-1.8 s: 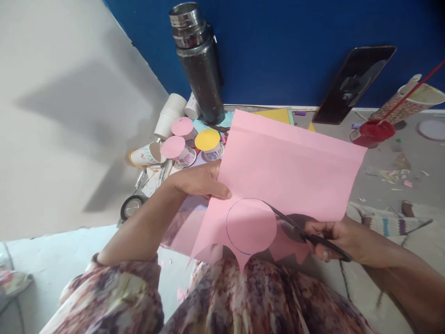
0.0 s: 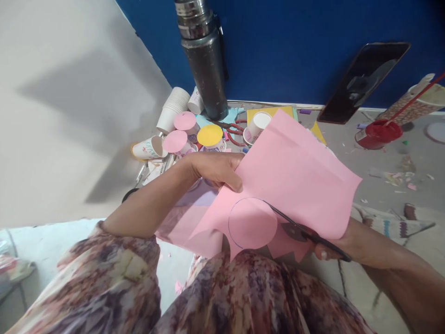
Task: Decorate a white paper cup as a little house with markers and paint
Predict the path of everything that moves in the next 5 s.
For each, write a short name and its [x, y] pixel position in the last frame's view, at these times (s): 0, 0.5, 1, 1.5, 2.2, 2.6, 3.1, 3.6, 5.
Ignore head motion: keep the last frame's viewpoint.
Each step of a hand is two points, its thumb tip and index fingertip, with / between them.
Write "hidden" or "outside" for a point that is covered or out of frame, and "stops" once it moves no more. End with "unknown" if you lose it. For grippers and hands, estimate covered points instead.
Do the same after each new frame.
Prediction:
pink paper sheet: [292, 184] [296, 185] [297, 186] [305, 179] [306, 162] [293, 187] [286, 181] [294, 181] [296, 178]
black-handled scissors: [303, 231] [303, 231] [304, 231] [306, 223] [309, 210] [336, 235] [317, 221] [305, 212] [304, 212]
large pink paper circle: hidden hidden hidden hidden [260, 179] [255, 182] [251, 186] [256, 190] [258, 190]
left hand: [235, 196]/[229, 185] [241, 196]/[242, 188] [243, 196]/[242, 187] [254, 191]/[244, 179] [258, 173]/[251, 170] [255, 172]/[247, 166] [252, 178]/[245, 176] [258, 181]/[252, 179] [268, 183]/[263, 182]

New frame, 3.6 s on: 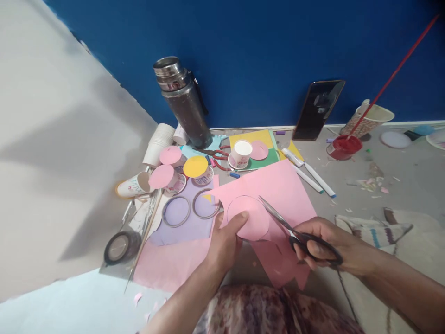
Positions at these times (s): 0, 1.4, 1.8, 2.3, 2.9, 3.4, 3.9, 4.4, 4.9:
left hand: [248, 210]/[243, 206] [257, 213]/[253, 208] [257, 212]/[258, 213] [256, 213]/[256, 212] [254, 212]/[250, 210] [254, 215]/[253, 214] [255, 215]/[254, 216] [255, 217]/[256, 216] [256, 220]/[254, 218]
right hand: [306, 247]/[300, 261] [302, 249]/[306, 259] [301, 249]/[305, 260] [299, 250]/[307, 259] [299, 250]/[310, 259] [296, 251]/[305, 260] [292, 256]/[308, 258] [289, 259]/[309, 257] [295, 256]/[312, 255]

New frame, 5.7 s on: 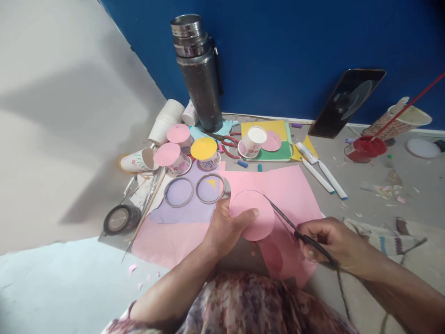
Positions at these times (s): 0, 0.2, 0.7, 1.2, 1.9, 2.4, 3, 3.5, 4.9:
pink paper sheet: [289, 204] [289, 204] [290, 208] [292, 211] [295, 217] [297, 222] [298, 224] [299, 228] [299, 224]
black-handled scissors: [298, 233] [297, 234] [300, 235] [300, 236] [301, 239] [302, 243] stops
large pink paper circle: [252, 215] [253, 217] [254, 220] [255, 222] [258, 229] [255, 233] [256, 237] [254, 238] [250, 230]
left hand: [264, 211]/[260, 215] [265, 212]/[261, 220] [267, 218]/[263, 228] [268, 222]/[264, 229] [270, 229]/[266, 235] [267, 236]/[264, 240] [272, 239]/[271, 243] [265, 245]/[277, 240] [263, 220]/[255, 229]
right hand: [299, 256]/[319, 253] [297, 255]/[322, 247] [299, 258]/[323, 248] [296, 259]/[326, 248] [299, 264]/[325, 254] [298, 268]/[331, 254] [300, 267]/[328, 266] stops

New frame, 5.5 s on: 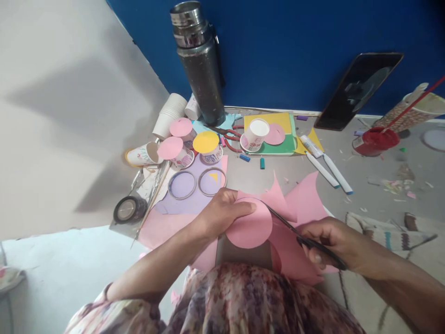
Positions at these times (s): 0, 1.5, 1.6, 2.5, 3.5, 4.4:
left hand: [260, 210]/[254, 218] [262, 215]/[248, 220] [264, 216]/[247, 221] [266, 221]/[241, 219] [270, 227]/[242, 215] [271, 224]/[249, 217]

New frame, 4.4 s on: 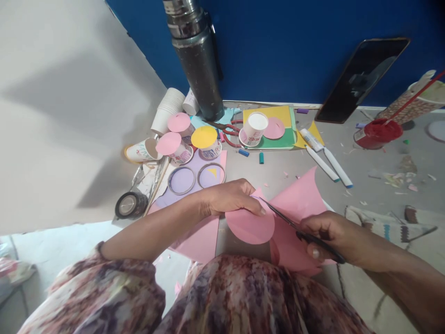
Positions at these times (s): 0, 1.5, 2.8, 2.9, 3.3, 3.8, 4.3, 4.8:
left hand: [268, 217]/[246, 211] [269, 219]/[242, 210] [262, 202]/[251, 210] [262, 204]/[253, 211] [261, 205]/[248, 213] [264, 208]/[248, 213] [262, 211]/[255, 219] [265, 212]/[259, 218]

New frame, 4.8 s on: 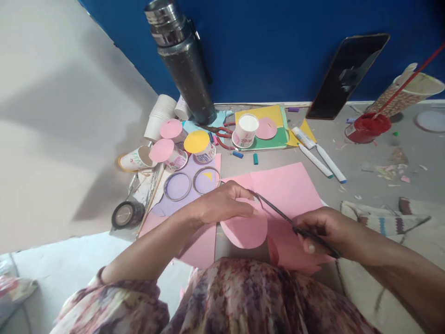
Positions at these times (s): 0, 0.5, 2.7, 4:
black-handled scissors: [296, 228] [315, 202] [309, 188] [311, 193]
large pink paper circle: [245, 225] [274, 213] [278, 190] [261, 184]
left hand: [260, 214]/[254, 220] [279, 199]/[263, 210] [280, 190]/[279, 186] [265, 182]/[257, 174]
right hand: [292, 250]/[312, 248] [310, 231]/[302, 224] [299, 198]/[303, 210] [298, 206]/[312, 214]

